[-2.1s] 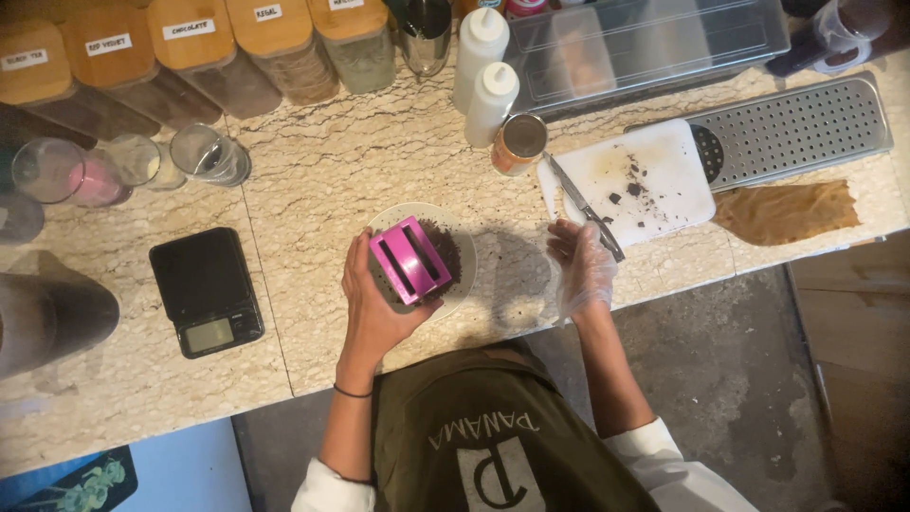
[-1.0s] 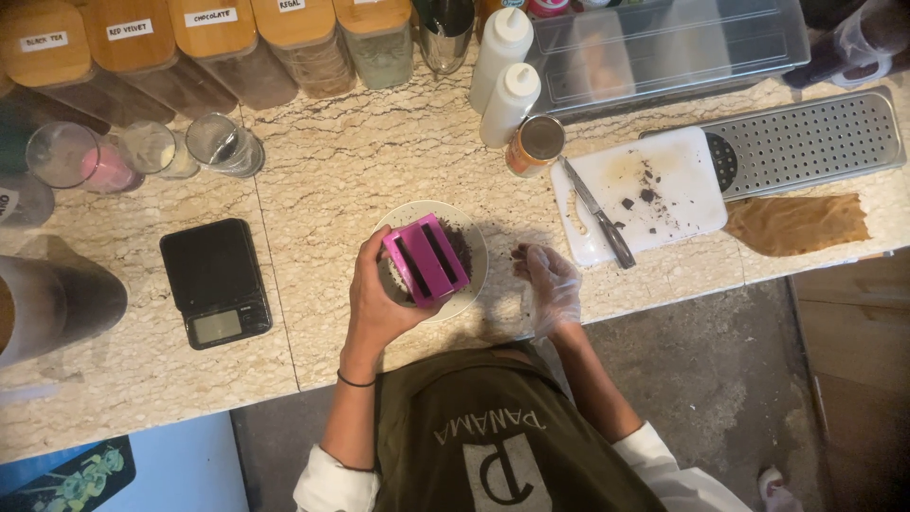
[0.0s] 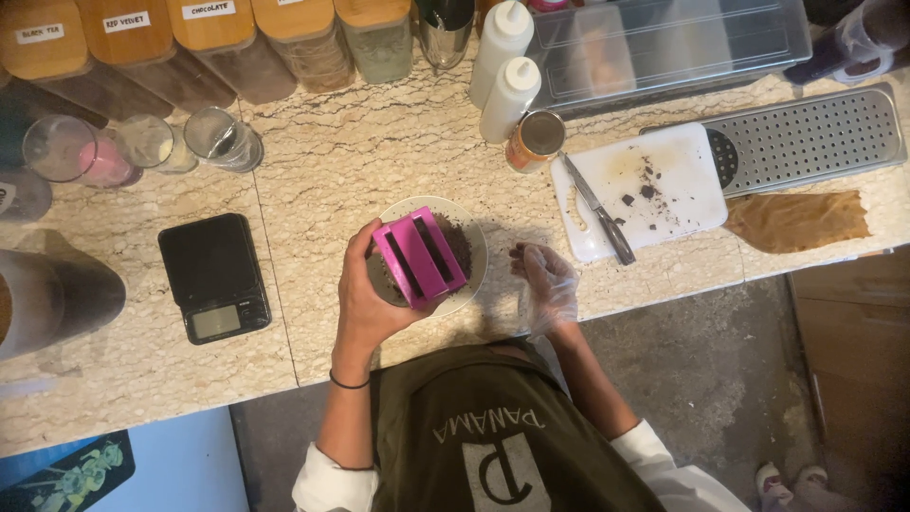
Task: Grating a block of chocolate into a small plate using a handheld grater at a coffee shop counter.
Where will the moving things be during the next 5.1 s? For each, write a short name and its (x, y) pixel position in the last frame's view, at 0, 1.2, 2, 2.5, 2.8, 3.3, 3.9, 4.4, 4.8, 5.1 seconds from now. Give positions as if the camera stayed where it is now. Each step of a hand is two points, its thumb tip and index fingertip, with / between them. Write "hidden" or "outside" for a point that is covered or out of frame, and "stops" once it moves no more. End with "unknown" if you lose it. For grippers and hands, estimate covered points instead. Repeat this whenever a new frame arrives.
left hand: (441, 305)/(372, 225) (448, 301)/(386, 222) (443, 302)/(380, 229) (433, 306)/(366, 233) (425, 306)/(353, 231) (427, 303)/(358, 231) (461, 280)/(365, 229) (459, 301)/(402, 221) (468, 292)/(404, 225) (459, 289)/(399, 224)
right hand: (526, 249)/(518, 245) (479, 254)/(448, 223) (497, 256)/(452, 213) (464, 245)/(458, 204) (483, 264)/(439, 246) (474, 261)/(440, 246) (435, 264)/(446, 215) (445, 290)/(465, 214) (485, 251)/(503, 203) (458, 226)/(453, 208)

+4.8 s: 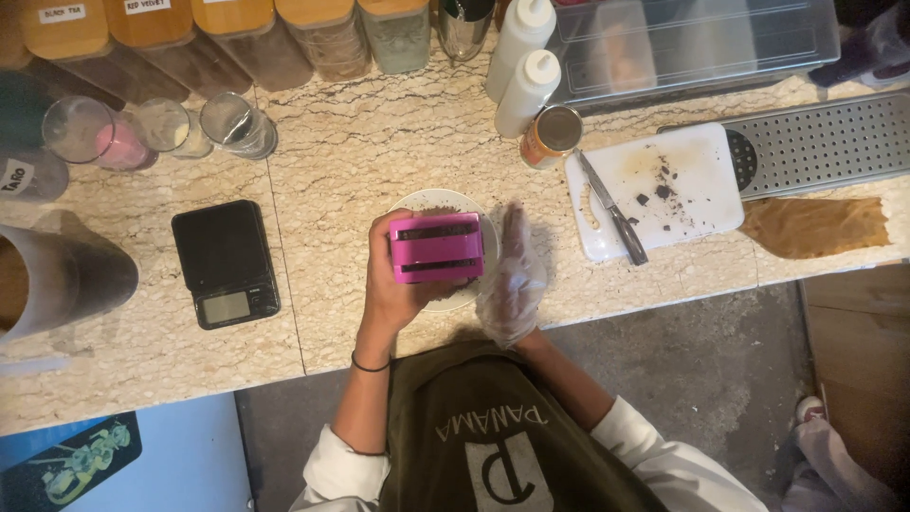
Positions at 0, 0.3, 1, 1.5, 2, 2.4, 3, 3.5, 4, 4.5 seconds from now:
box grater with pink handle: (435, 250) (440, 252) (488, 229) (593, 209) (747, 199) (753, 185) (733, 195) stops
wooden cabinet door with white towel: hidden hidden hidden hidden hidden hidden hidden (741, 296) (741, 296) (722, 281)
left hand: (476, 290)/(415, 221) (468, 287)/(410, 219) (358, 272)/(322, 215) (346, 283)/(321, 245) (382, 290)/(357, 261) (420, 309)/(396, 282) (458, 392)/(438, 356) (633, 491)/(623, 487) (833, 454)/(826, 423) (888, 319)/(897, 284)
right hand: (495, 250)/(515, 202) (468, 224)/(464, 206) (499, 241)/(496, 216) (574, 243)/(596, 223) (720, 208)/(801, 218) (731, 192)/(789, 197) (782, 321)/(809, 301) (717, 411)/(710, 403) (909, 498)/(878, 485) outside

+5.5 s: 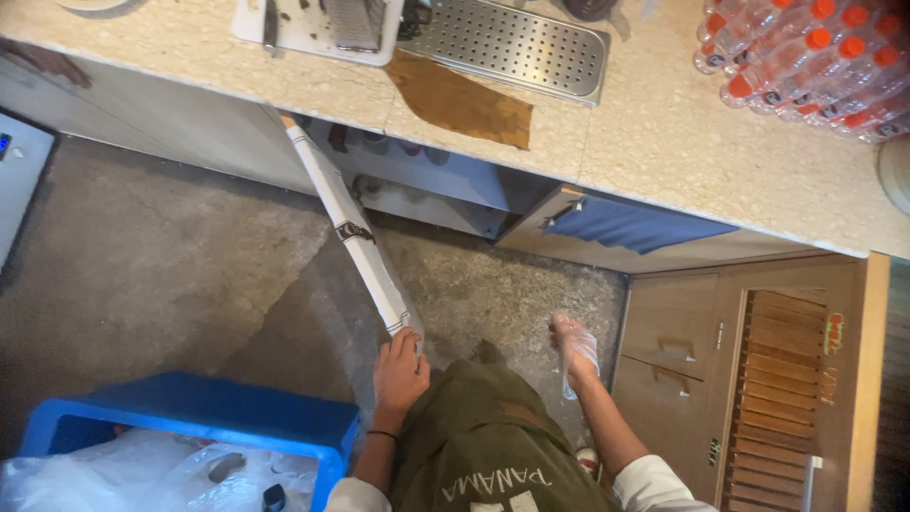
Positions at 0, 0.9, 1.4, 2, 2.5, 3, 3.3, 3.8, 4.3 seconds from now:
wooden cabinet door with white towel: (351, 239) (300, 253) (275, 243) (276, 250) (270, 244) (269, 240) (290, 267) stops
left hand: (423, 361)/(420, 344) (272, 375)/(246, 349) (213, 355)/(192, 345) (228, 365)/(200, 355) (203, 360)/(180, 355) (200, 364)/(177, 355) (232, 402)/(217, 394) (236, 398)/(228, 395) (238, 394)/(227, 391)
right hand: (556, 319)/(553, 324) (470, 313)/(474, 314) (437, 272)/(443, 275) (388, 166)/(392, 165) (418, 187)/(421, 185) (416, 143)/(410, 120) (431, 117)/(426, 100) (450, 128)/(447, 119) (460, 131)/(456, 128)

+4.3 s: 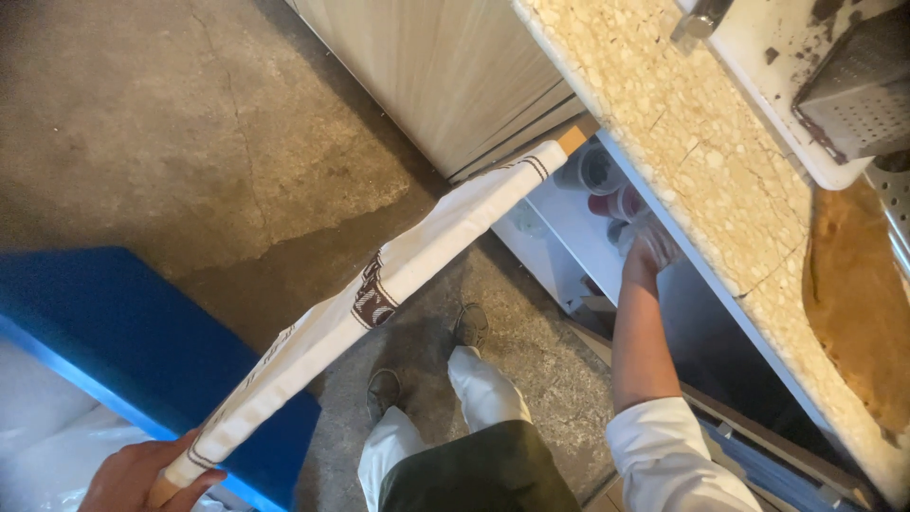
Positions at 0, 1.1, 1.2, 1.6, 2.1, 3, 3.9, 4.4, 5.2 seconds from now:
wooden cabinet door with white towel: (373, 292) (637, 365) stops
clear plastic cup: hidden outside outside (278, 497) outside outside hidden outside outside
clear round plastic lid: hidden outside outside (384, 350) outside hidden hidden hidden hidden
left hand: (222, 469)/(205, 431) outside outside outside/(251, 409) outside unknown
right hand: (689, 244)/(689, 240) outside outside (447, 345)/(402, 326) outside outside outside unknown

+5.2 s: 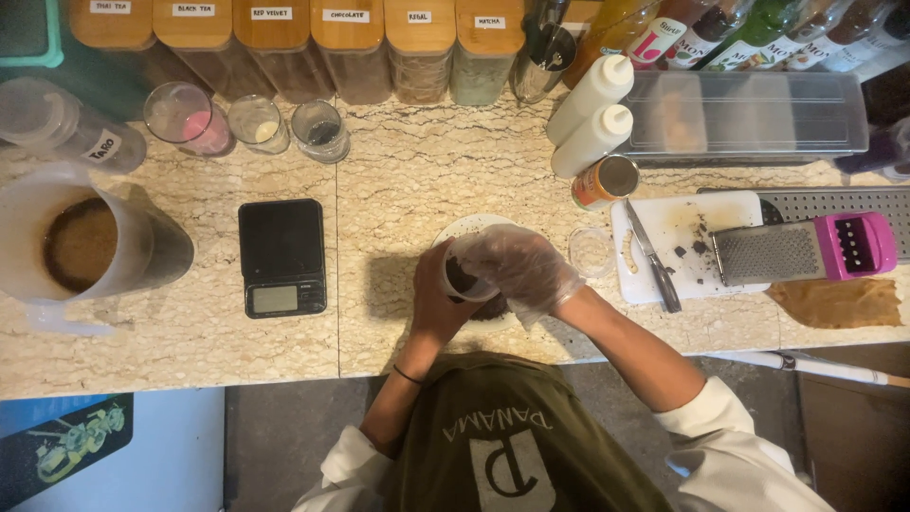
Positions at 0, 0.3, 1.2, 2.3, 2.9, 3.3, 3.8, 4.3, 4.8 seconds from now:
clear plastic cup: (466, 272) (435, 282) (438, 286) (461, 284) (437, 282) (418, 291) (429, 288) (433, 289) (450, 284)
left hand: (497, 295)/(452, 236) (469, 292)/(437, 251) (467, 301)/(425, 251) (489, 305)/(455, 250) (469, 298)/(437, 252) (445, 289)/(423, 287) (452, 303)/(410, 260) (457, 298)/(419, 267) (473, 303)/(440, 262)
right hand: (480, 260)/(470, 257) (500, 257)/(493, 244) (492, 277)/(495, 266) (463, 294)/(442, 271) (491, 268)/(486, 254) (448, 302)/(468, 237) (482, 284)/(470, 250) (491, 261)/(493, 247) (501, 260)/(501, 240)

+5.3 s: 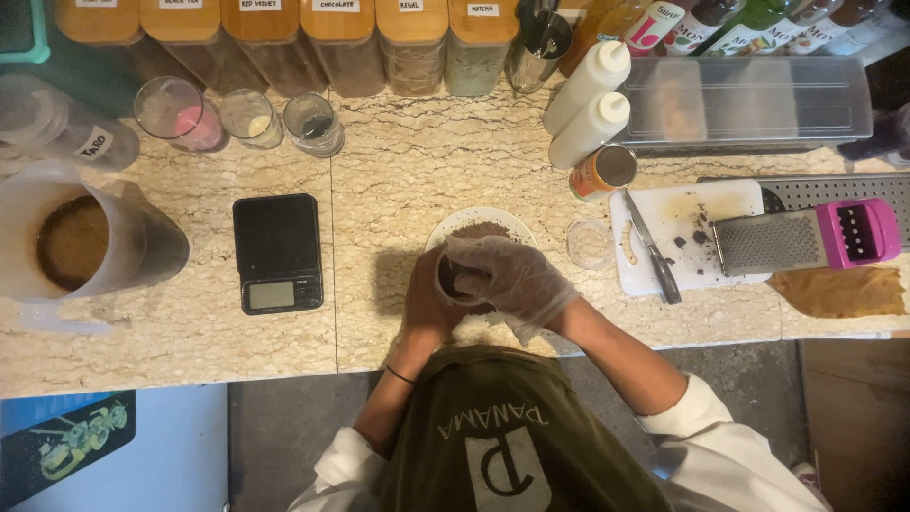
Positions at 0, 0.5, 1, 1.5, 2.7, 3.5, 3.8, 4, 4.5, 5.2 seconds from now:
clear plastic cup: (459, 274) (439, 282) (421, 282) (436, 283) (465, 283) (429, 284) (419, 283) (416, 283) (436, 280) (467, 278)
left hand: (496, 291)/(464, 248) (456, 291)/(421, 262) (444, 291)/(411, 260) (459, 293)/(430, 261) (495, 302)/(454, 248) (456, 295)/(419, 263) (451, 295)/(408, 264) (449, 294)/(405, 265) (463, 292)/(417, 249) (497, 298)/(458, 246)
right hand: (441, 279)/(436, 253) (499, 254)/(499, 238) (464, 293)/(477, 238) (482, 278)/(486, 263) (459, 267)/(470, 255) (447, 270)/(459, 260) (463, 273)/(475, 268) (461, 293)/(454, 256) (477, 268)/(485, 258) (460, 283)/(452, 265)

